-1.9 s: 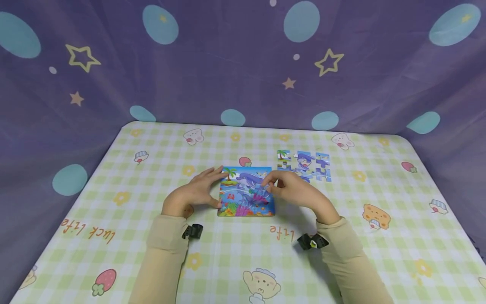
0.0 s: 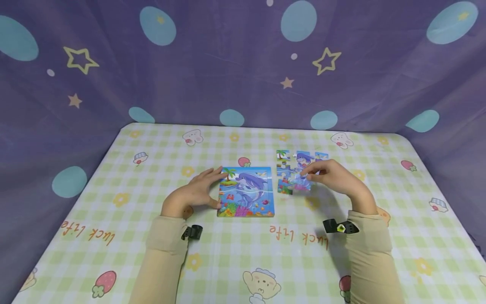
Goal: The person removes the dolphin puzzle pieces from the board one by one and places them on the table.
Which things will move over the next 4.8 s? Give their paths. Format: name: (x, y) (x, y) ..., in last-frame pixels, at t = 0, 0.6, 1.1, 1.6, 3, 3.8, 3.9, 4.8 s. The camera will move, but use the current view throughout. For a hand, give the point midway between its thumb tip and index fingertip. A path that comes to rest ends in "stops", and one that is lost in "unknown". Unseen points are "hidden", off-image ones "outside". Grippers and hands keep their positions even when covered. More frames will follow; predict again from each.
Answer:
right hand: (299, 175) (303, 180) (302, 182) (303, 182) (272, 182) (255, 194) (254, 197) (256, 202)

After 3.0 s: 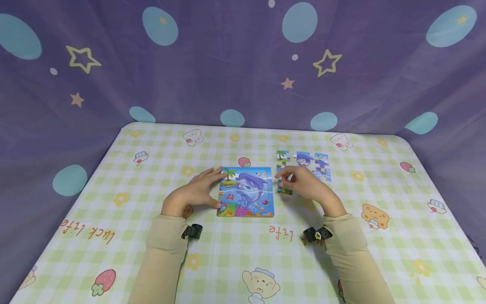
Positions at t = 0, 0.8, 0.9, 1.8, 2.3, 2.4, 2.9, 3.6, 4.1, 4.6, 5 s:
blue puzzle piece with red fish: (264, 205) (264, 205) (264, 205) (262, 203) (261, 202) (261, 202) (263, 197) (273, 195) (284, 192) (294, 190) (304, 186)
right hand: (273, 182) (255, 194) (254, 196) (256, 202) (255, 199) (256, 198) (260, 192) (272, 187) (281, 184) (292, 180) (300, 177)

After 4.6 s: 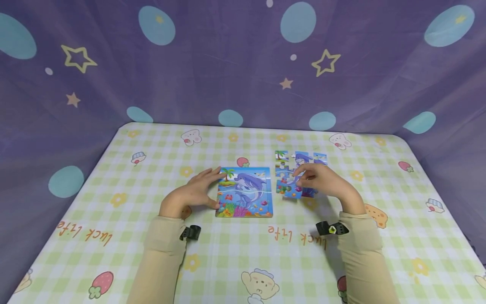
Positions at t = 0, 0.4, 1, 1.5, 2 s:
blue puzzle piece with red fish: (292, 190) (303, 187) (316, 184) (321, 185) (324, 187)
right hand: (290, 180) (299, 177) (312, 175) (316, 175) (319, 177)

